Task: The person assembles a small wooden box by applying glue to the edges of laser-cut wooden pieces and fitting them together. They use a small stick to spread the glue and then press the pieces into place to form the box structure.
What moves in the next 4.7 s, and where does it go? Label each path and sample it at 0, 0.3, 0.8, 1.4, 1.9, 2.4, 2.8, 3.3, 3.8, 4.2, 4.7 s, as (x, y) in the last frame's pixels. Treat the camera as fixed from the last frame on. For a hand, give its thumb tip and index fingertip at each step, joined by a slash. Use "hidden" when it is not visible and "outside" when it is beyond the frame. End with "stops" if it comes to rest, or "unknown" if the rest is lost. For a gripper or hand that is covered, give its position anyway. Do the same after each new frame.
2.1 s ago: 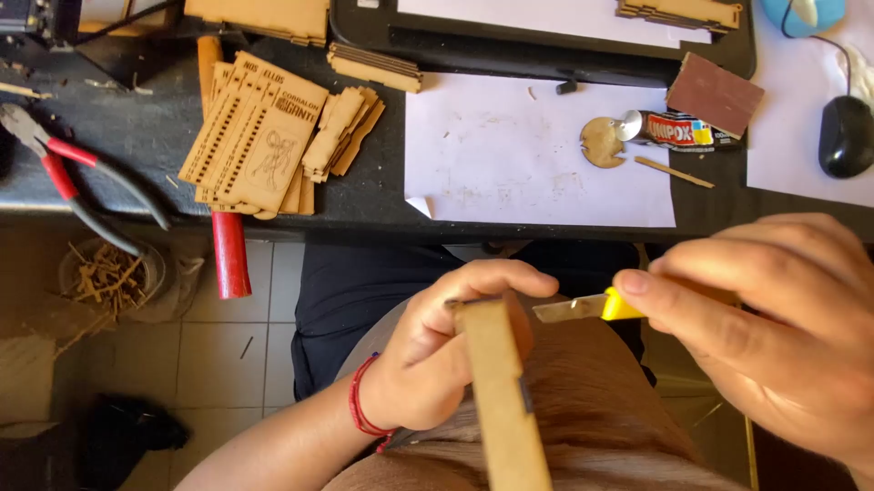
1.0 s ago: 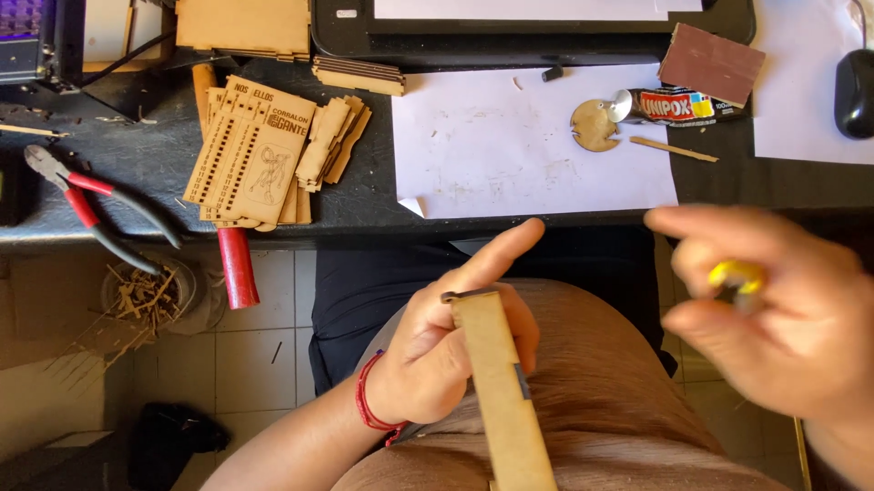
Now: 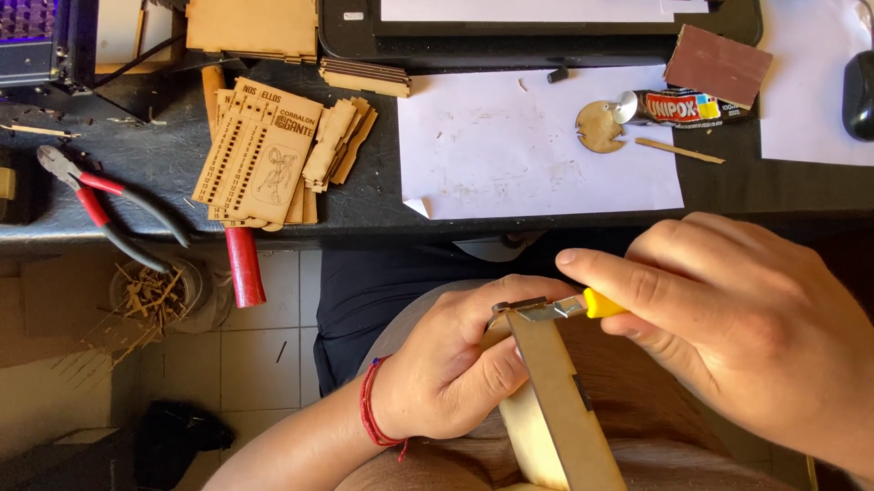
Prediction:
yellow utility knife: (609, 301) (622, 292) (696, 313) (662, 286) (634, 229) (687, 181) (728, 167) stops
open wooden box: (553, 402) (551, 407) (618, 355) (608, 289) (629, 226) (525, 147) (531, 110) (470, 147) (505, 108) stops
thin wooden glue stick: (680, 150) (680, 150) (680, 150) (680, 150) (680, 150) (680, 150) (680, 150) (680, 150) (674, 151) (669, 152) (661, 151)
left hand: (531, 344)/(573, 298) (529, 354)/(579, 308) (548, 301)/(568, 250) (603, 319)/(595, 229) (544, 232)/(600, 174) (449, 129)/(460, 106) (453, 127)/(437, 101) (428, 210)/(397, 189) (417, 203)/(396, 186) (370, 140)/(360, 146) (601, 171)/(587, 105)
right hand: (606, 305)/(566, 254) (618, 300)/(593, 247) (634, 404)/(614, 262) (619, 291)/(586, 241) (599, 253)/(569, 209) (687, 182)/(682, 164) (584, 237)/(600, 163) (538, 139)/(527, 118) (628, 82)/(626, 44) (691, 151)/(689, 137) (681, 153)/(686, 153)

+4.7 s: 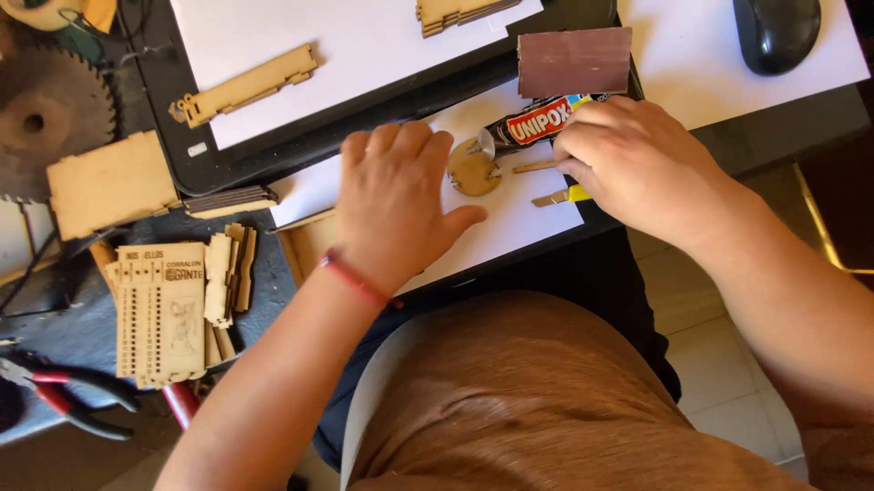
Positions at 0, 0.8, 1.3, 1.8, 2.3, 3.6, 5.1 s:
thin wooden glue stick: (546, 165) (490, 162) (483, 169) (476, 183) (494, 171) (499, 177) (487, 167)
left hand: (484, 215)/(443, 158) (479, 200)/(459, 148) (480, 202)/(458, 147) (479, 202)/(460, 146) (482, 201)/(461, 144) (481, 204)/(465, 109) (483, 194)/(473, 87)
right hand: (562, 165)/(568, 164) (520, 173)/(496, 160) (509, 186)/(493, 174) (504, 191)/(486, 183) (519, 176)/(498, 161) (504, 180)/(494, 166) (504, 177)/(492, 179)

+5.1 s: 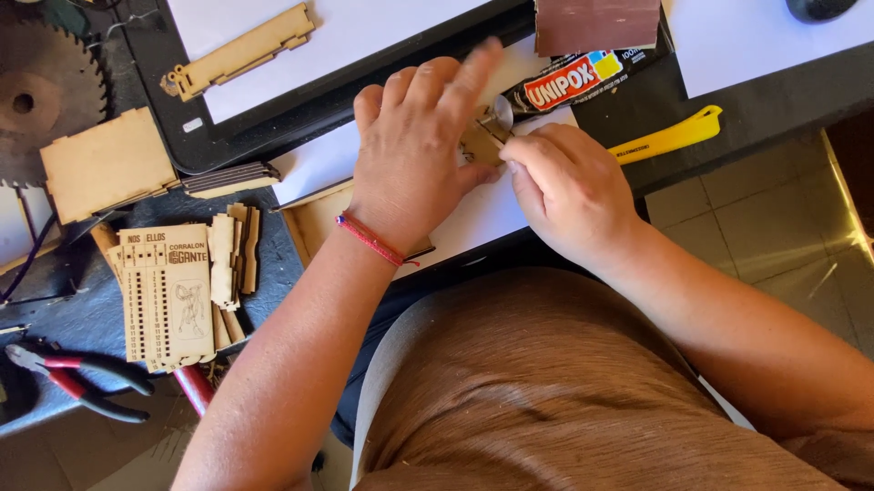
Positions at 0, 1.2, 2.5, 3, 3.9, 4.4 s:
thin wooden glue stick: (503, 142) hidden (459, 368) (498, 377) (460, 365) (455, 387)
narrow tabbed wooden side panel: hidden (215, 275) (364, 451) (371, 401) (408, 431) (404, 445)
left hand: (498, 170)/(488, 52) (225, 294)/(212, 307) outside/(361, 440) (385, 422)/(402, 393) (405, 439)/(401, 477) (398, 451)/(401, 490)

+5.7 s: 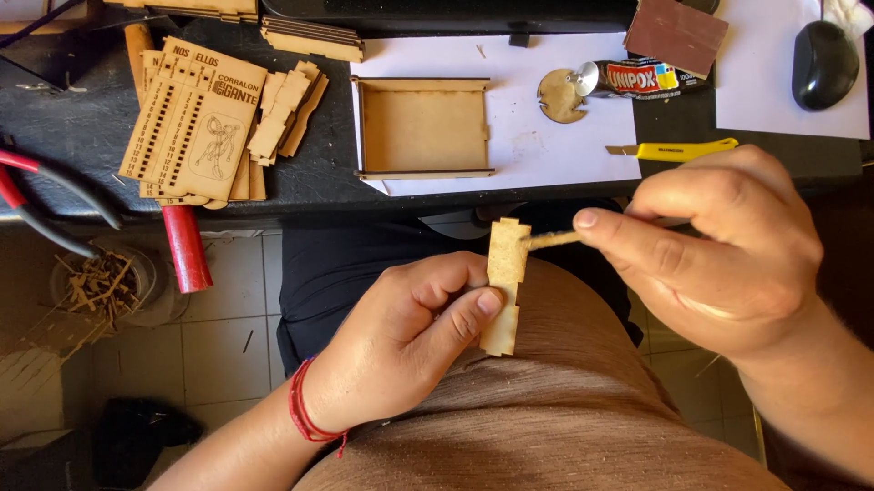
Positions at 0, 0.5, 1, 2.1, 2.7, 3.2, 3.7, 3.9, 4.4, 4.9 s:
thin wooden glue stick: (567, 237) (568, 247) (586, 222) (549, 295) (545, 310) (541, 306) (540, 306) (548, 292) (547, 284) (559, 273)
narrow tabbed wooden side panel: (504, 286) (505, 284) (506, 283) (495, 257) (495, 253) (489, 246) (490, 250) (493, 251) (499, 259) (506, 263)
left hand: (495, 292)/(475, 329) (495, 290)/(483, 321) (498, 290)/(479, 320) (485, 267)/(476, 306) (486, 262)/(477, 299) (482, 256)/(482, 287) (485, 255)/(477, 298) (487, 258)/(483, 296) (492, 264)/(491, 299) (497, 270)/(492, 303)
right hand: (595, 208)/(584, 219) (591, 222)/(586, 231) (615, 196)/(613, 211) (561, 287)/(560, 278) (557, 299)/(556, 285) (553, 297)/(553, 286) (562, 286)/(571, 294) (567, 274)/(587, 287) (569, 268)/(569, 267) (577, 256)/(584, 262)

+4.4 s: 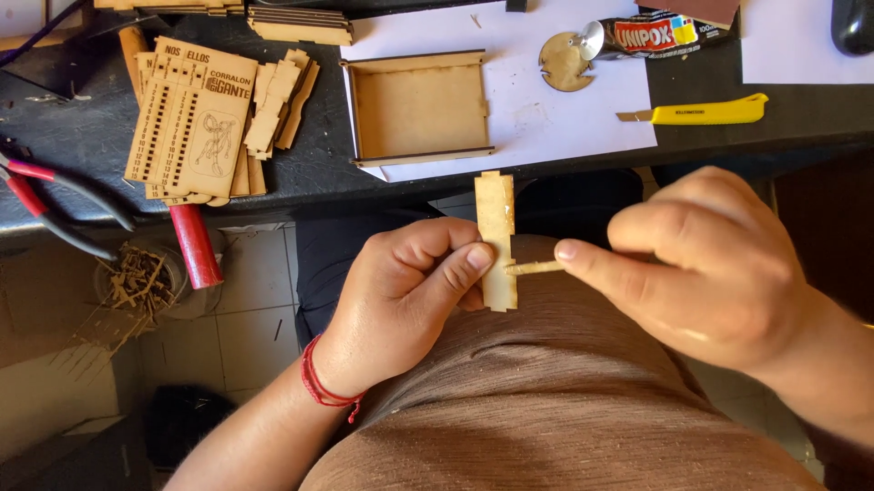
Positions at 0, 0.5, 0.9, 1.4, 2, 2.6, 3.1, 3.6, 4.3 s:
thin wooden glue stick: (549, 266) (561, 254) (635, 95) (621, 69) (626, 71) (613, 92) (586, 82) (625, 17) (550, 220)
narrow tabbed wooden side panel: (497, 241) (504, 246) (481, 217) (479, 205) (475, 187) (473, 194) (458, 209) (460, 212) (477, 200)
left hand: (488, 247)/(491, 284) (494, 253)/(492, 287) (475, 225)/(474, 253) (475, 210)/(471, 239) (469, 197)/(470, 224) (469, 202)/(468, 226) (447, 213)/(456, 227) (455, 218)/(459, 241) (470, 206)/(475, 243)
right hand: (572, 247)/(571, 247) (581, 234)/(588, 241) (665, 101)/(647, 97) (636, 71)/(620, 69) (642, 76)/(630, 70) (618, 99)/(622, 110) (594, 94)/(585, 95) (649, 30)/(636, 28) (570, 202)/(569, 208)

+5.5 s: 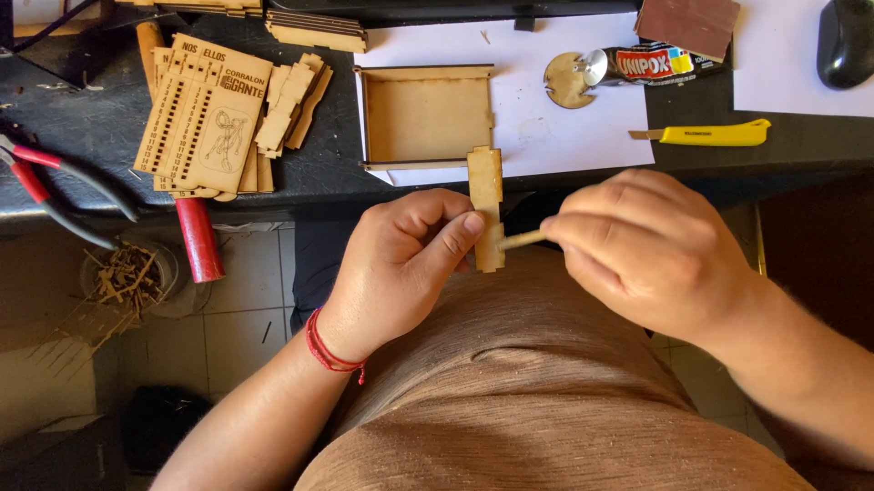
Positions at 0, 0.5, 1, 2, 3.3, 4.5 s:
thin wooden glue stick: (535, 236) (541, 249) (558, 217) (557, 171) (563, 150) (566, 217)
narrow tabbed wooden side panel: (486, 209) (488, 212) (494, 222) (503, 244) (505, 245) (510, 241)
left hand: (478, 216)/(474, 250) (480, 218)/(474, 257) (486, 226)/(476, 266) (491, 245)/(472, 286) (495, 247)/(476, 290) (502, 245)/(493, 288)
right hand: (554, 223)/(549, 231) (558, 231)/(556, 236) (583, 200)/(585, 209) (592, 128)/(585, 163) (594, 115)/(592, 153) (599, 193)/(593, 211)

